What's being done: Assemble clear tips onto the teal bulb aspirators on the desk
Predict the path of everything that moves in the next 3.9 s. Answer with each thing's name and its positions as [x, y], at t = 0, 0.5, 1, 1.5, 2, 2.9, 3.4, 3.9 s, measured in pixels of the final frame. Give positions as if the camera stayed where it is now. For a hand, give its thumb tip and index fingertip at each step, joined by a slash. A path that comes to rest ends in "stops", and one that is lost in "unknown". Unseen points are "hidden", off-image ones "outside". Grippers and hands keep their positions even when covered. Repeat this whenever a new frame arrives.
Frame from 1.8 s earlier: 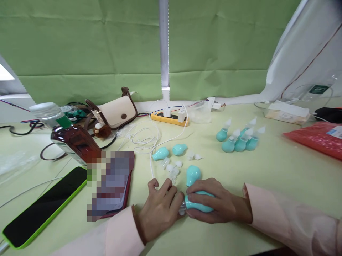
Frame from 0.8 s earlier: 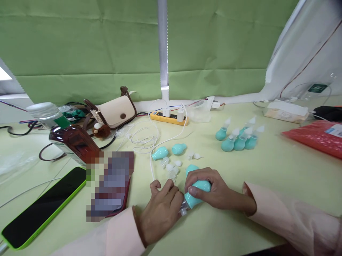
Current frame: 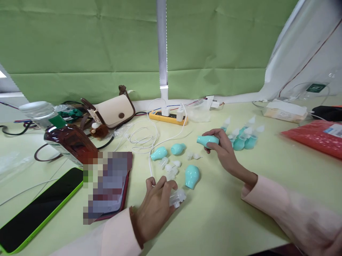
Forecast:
clear plastic connector tube: [178, 198] [180, 198] [180, 196] [184, 205] [183, 199] [187, 208] [190, 198] [184, 186]
left hand: [169, 196]/[175, 193] [173, 195]/[179, 194] [172, 192]/[171, 201] [180, 201]/[174, 208] [181, 201]/[173, 209] [187, 208]/[176, 212] [193, 215]/[175, 205] [175, 189]/[174, 183]
right hand: [207, 143]/[207, 137] [198, 145]/[199, 137] [195, 178]/[193, 163] [187, 216]/[187, 208] [191, 215]/[185, 194] [187, 225]/[193, 213] [189, 185]/[199, 201] [187, 183]/[183, 189]

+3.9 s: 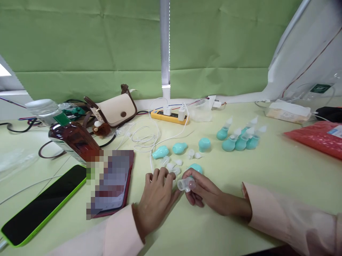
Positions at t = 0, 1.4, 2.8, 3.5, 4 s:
clear plastic connector tube: [186, 184] [181, 191] [179, 192] [178, 183] [179, 183]
left hand: [177, 188]/[176, 181] [180, 194]/[181, 194] [181, 195]/[180, 192] [175, 189]/[179, 178] [176, 190]/[179, 178]
right hand: [189, 181]/[185, 187] [188, 191]/[184, 191] [192, 175]/[192, 178] [197, 152]/[196, 153] [224, 124]/[231, 112]

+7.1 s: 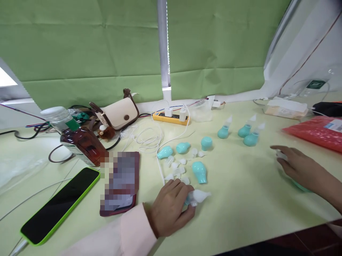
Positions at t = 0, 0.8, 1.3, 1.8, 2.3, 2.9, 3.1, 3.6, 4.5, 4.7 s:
teal aspirator bulb: [186, 203] [183, 196] [183, 198] [182, 201] [180, 200] [176, 193] [176, 192] [178, 194] [181, 194] [181, 199]
teal aspirator with clear neck: [299, 183] [219, 146] stops
clear plastic connector tube: [192, 198] [188, 191] [192, 192] [190, 194] [187, 188] [181, 180] [181, 180] [180, 174] stops
translucent white nozzle tip: [201, 196] [195, 186] [196, 188] [201, 156] [201, 153] [202, 150] stops
translucent white nozzle tip: [280, 154] [225, 134] stops
left hand: [191, 204]/[195, 197] [189, 196]/[190, 189] [192, 198]/[192, 195] [192, 199]/[194, 193] [189, 197]/[190, 191] [185, 186]/[186, 182] [185, 187]/[186, 177] [184, 184]/[182, 169] [185, 184]/[177, 170] [186, 185]/[178, 171]

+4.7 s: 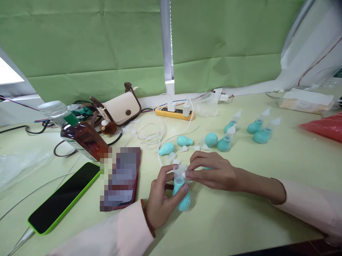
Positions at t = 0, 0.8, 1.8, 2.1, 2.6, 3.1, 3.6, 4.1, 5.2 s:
teal aspirator bulb: [182, 197] [179, 203] [179, 202] [179, 202] [179, 202] [179, 199] [171, 185] [174, 185] [185, 200]
clear plastic connector tube: [180, 173] [180, 176] [181, 175] [180, 174] [181, 174] [179, 172] [171, 164] [184, 172] [195, 188]
left hand: [187, 184]/[179, 169] [186, 185]/[181, 173] [187, 184]/[182, 171] [186, 183]/[181, 170] [187, 184]/[181, 172] [185, 181]/[179, 168] [177, 171]/[174, 165] [187, 182]/[183, 180] [202, 206]/[199, 202]
right hand: [192, 178]/[189, 179] [200, 181]/[190, 181] [191, 178]/[192, 179] [192, 178]/[189, 177] [198, 182]/[190, 180] [191, 169]/[190, 171] [189, 158]/[189, 159] [187, 175]/[185, 165] [186, 174]/[205, 181]

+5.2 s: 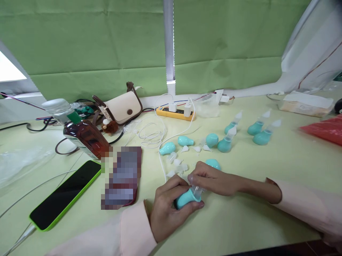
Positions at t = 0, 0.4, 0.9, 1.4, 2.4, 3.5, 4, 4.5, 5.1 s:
teal bulb: [213, 165] [213, 165] [213, 165] [213, 165] [213, 165] [204, 138] [199, 136] stops
teal aspirator bulb: [186, 199] [190, 200] [184, 184] [182, 174] [177, 167] stops
clear plastic connector tube: [196, 188] [196, 149] [201, 158] stops
left hand: [203, 205]/[200, 201] [201, 205]/[199, 189] [187, 187]/[191, 176] [180, 179]/[186, 170] [185, 192]/[196, 186] [193, 201]/[196, 196] [192, 199]/[196, 195] [192, 198]/[198, 190] [193, 201]/[198, 193]
right hand: [188, 174]/[206, 181] [192, 149]/[200, 153] [194, 148]/[195, 145] [209, 168]/[203, 159] [217, 132]/[213, 125] [201, 140]/[201, 136] [199, 136]/[197, 130] [228, 126]/[226, 113] [231, 137]/[239, 139]

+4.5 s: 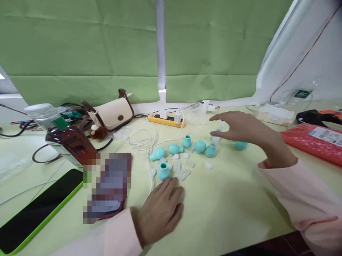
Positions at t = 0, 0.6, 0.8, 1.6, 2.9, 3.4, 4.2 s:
teal aspirator with clear neck: [211, 150] [211, 150] [206, 159] [177, 206] [169, 204] [168, 206] [167, 209]
translucent white nozzle tip: [216, 139] [217, 139] [213, 145] [189, 176] hidden hidden hidden
left hand: [180, 204]/[186, 195] [180, 206]/[185, 198] [181, 208]/[187, 198] [183, 207]/[186, 198] [171, 189]/[175, 180] [170, 187]/[173, 180] [173, 185]/[174, 184]
right hand: [212, 133]/[211, 122] [215, 144]/[222, 146] unknown

